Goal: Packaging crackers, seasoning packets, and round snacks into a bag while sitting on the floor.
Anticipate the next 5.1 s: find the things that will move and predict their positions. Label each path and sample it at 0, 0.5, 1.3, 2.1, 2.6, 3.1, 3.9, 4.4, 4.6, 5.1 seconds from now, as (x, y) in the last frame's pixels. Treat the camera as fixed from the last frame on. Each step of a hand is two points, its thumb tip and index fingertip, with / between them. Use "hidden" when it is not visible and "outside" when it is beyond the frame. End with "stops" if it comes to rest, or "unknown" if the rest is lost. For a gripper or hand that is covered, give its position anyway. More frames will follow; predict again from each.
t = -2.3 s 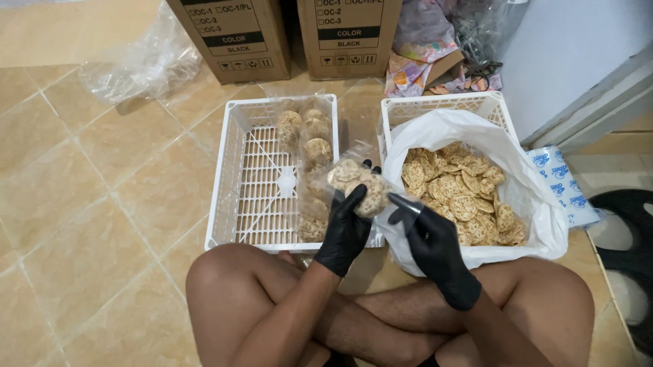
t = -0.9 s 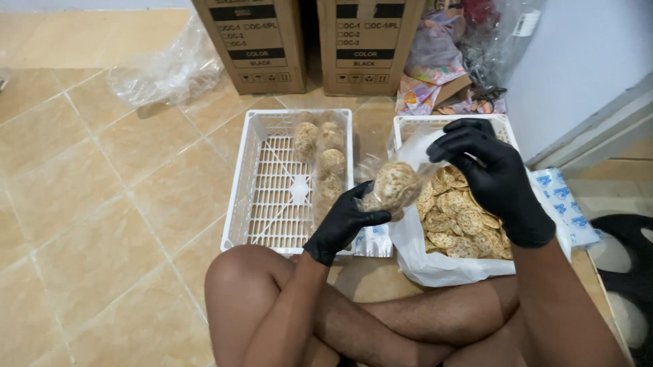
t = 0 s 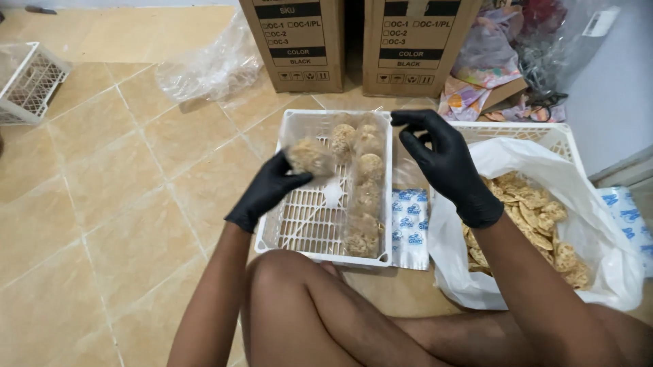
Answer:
small clear bag filled with crackers: (310, 158) (334, 161) (341, 151) stops
left hand: (316, 181)/(312, 151) (333, 173)/(333, 153) (345, 168)/(330, 152) (340, 164)/(322, 146) (344, 161)/(324, 134) (373, 201)/(357, 171) (342, 201)/(331, 178) (344, 208)/(335, 183) (347, 211)/(337, 185) (349, 212)/(341, 188)
right hand: (399, 134)/(394, 117) (385, 206)/(392, 194) (383, 204)/(391, 192) (383, 206)/(391, 194) (402, 234)/(397, 217) (529, 251)/(516, 242) (402, 206)/(407, 190) (394, 187)/(401, 180) (398, 181)/(403, 181) (406, 176)/(413, 171)

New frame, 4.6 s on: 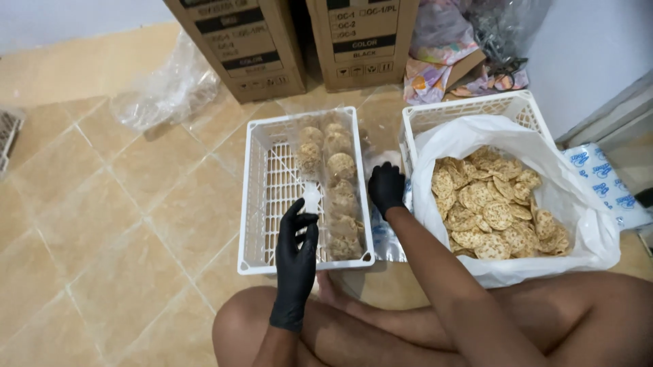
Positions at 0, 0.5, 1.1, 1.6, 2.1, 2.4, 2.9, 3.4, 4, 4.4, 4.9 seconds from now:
empty clear plastic bag: (384, 156) (381, 157) (369, 206) (394, 273) (379, 257) (368, 247) (374, 239) (385, 233) (399, 232) (417, 252) (436, 287)
left hand: (312, 224)/(299, 199) (313, 225)/(303, 201) (353, 234)/(337, 208) (385, 267)/(376, 242) (348, 236)/(345, 229) (339, 230)/(339, 220) (337, 228)/(333, 219) (352, 227)/(343, 218) (365, 234)/(353, 225) (404, 262)/(385, 238) (451, 312)/(439, 275)
right hand: (373, 175)/(378, 174) (380, 169)/(386, 163) (377, 221)/(383, 205) (399, 279)/(394, 284) (386, 293)/(395, 290) (399, 279)/(395, 274) (414, 258)/(411, 249) (430, 241)/(426, 240) (443, 244)/(440, 240) (437, 252)/(444, 247) (444, 288)/(439, 280)

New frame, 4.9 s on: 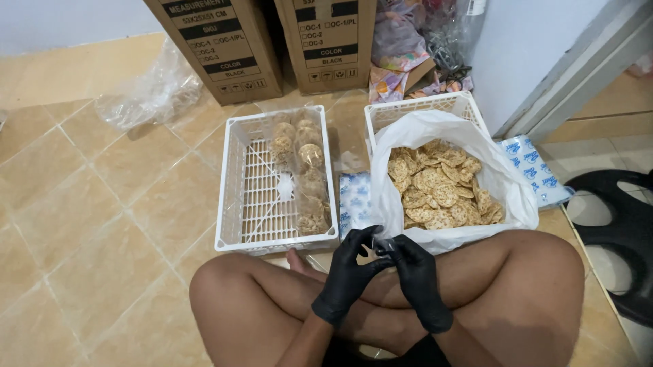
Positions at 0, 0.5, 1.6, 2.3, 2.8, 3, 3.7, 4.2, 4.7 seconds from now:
empty clear plastic bag: (382, 243) (368, 247) (313, 205) (324, 225) (322, 222) (319, 219) (313, 214) (315, 221) (319, 220)
left hand: (391, 258)/(380, 227) (368, 250)/(365, 226) (315, 211)/(318, 209) (330, 221)/(328, 227) (325, 219)/(328, 216) (326, 215)/(326, 221) (324, 215)/(323, 216) (322, 229)/(322, 204) (312, 233)/(319, 211)
right hand: (393, 250)/(390, 244) (380, 251)/(389, 264) (346, 169)/(354, 157) (348, 166)/(345, 165) (350, 240)/(358, 232) (342, 233)/(355, 225) (356, 254)/(356, 241) (325, 247)/(329, 240) (325, 254)/(320, 248)

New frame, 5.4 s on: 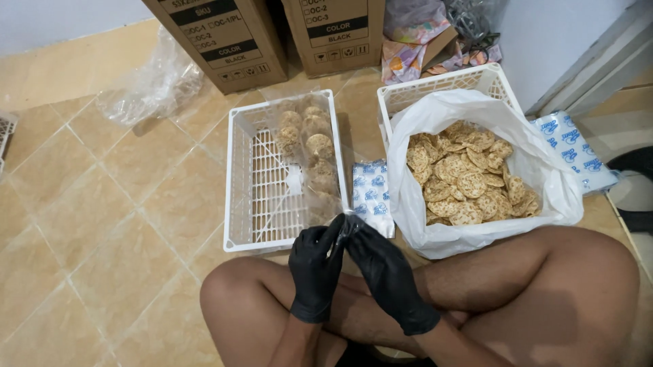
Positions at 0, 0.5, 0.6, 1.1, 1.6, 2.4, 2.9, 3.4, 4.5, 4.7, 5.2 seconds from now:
empty clear plastic bag: (332, 216) (329, 211) (325, 207) (329, 210) (309, 208) (321, 201) (379, 289) (377, 283) (375, 277) stops
left hand: (336, 235)/(341, 217) (354, 245)/(356, 225) (353, 247)/(356, 226) (357, 246)/(359, 237) (322, 233)/(326, 222) (332, 234)/(338, 216) (380, 265)/(384, 262) (368, 239)/(371, 252) (369, 237)/(370, 234) stops
right hand: (363, 245)/(356, 231) (367, 242)/(354, 234) (367, 240)/(353, 229) (372, 231)/(355, 213) (377, 208)/(364, 210) (364, 160)/(364, 165) (377, 226)/(382, 206) (372, 230)/(375, 210) (366, 226)/(360, 207) (360, 211)/(384, 202) (371, 212)/(384, 192)

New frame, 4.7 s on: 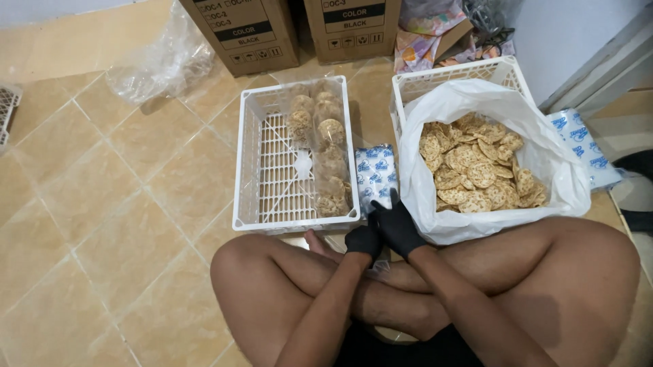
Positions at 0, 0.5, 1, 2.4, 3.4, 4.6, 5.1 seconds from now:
empty clear plastic bag: (379, 265) (377, 264) (378, 264) (387, 258) (383, 253) (385, 233) (384, 225)
left hand: (373, 225)/(373, 220) (374, 229)/(373, 218) (375, 229)/(373, 214) (387, 233)/(365, 213) (363, 197)/(376, 203) (366, 196)/(383, 197) (373, 192)/(386, 192)
right hand: (365, 198)/(388, 192) (376, 200)/(389, 181) (386, 208)/(371, 191) (377, 205)/(382, 201) (379, 219)/(370, 207) (382, 189)/(400, 173) (384, 202)/(382, 185)

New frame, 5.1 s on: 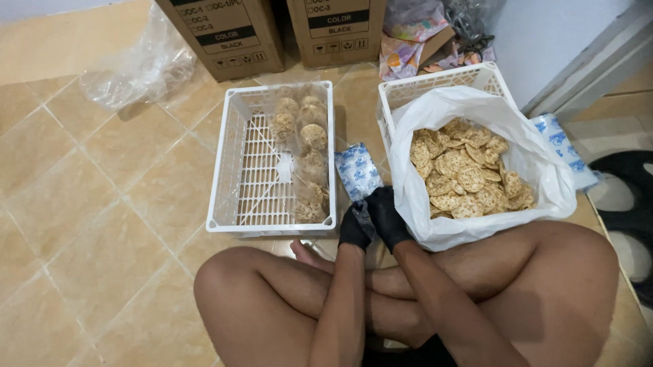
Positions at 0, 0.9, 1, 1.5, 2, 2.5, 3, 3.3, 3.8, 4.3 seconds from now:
empty clear plastic bag: (368, 230) (365, 232) (364, 233) (367, 233) (339, 244) (344, 244) (345, 247) (345, 246) (356, 213) (380, 191)
left hand: (357, 197)/(370, 197) (354, 198)/(367, 196) (353, 198)/(365, 196) (353, 208)/(364, 205) (335, 204)/(332, 203) (344, 208)/(335, 212) (351, 208)/(340, 211) (352, 209)/(341, 211) (327, 170)/(337, 171) (361, 184)/(349, 161)
right hand: (368, 207)/(365, 190) (358, 226)/(356, 208) (357, 226)/(357, 206) (378, 227)/(369, 211) (403, 201)/(418, 203) (404, 188)/(414, 194) (405, 186)/(416, 190) (405, 187)/(416, 195) (356, 256)/(361, 198) (388, 210)/(384, 207)

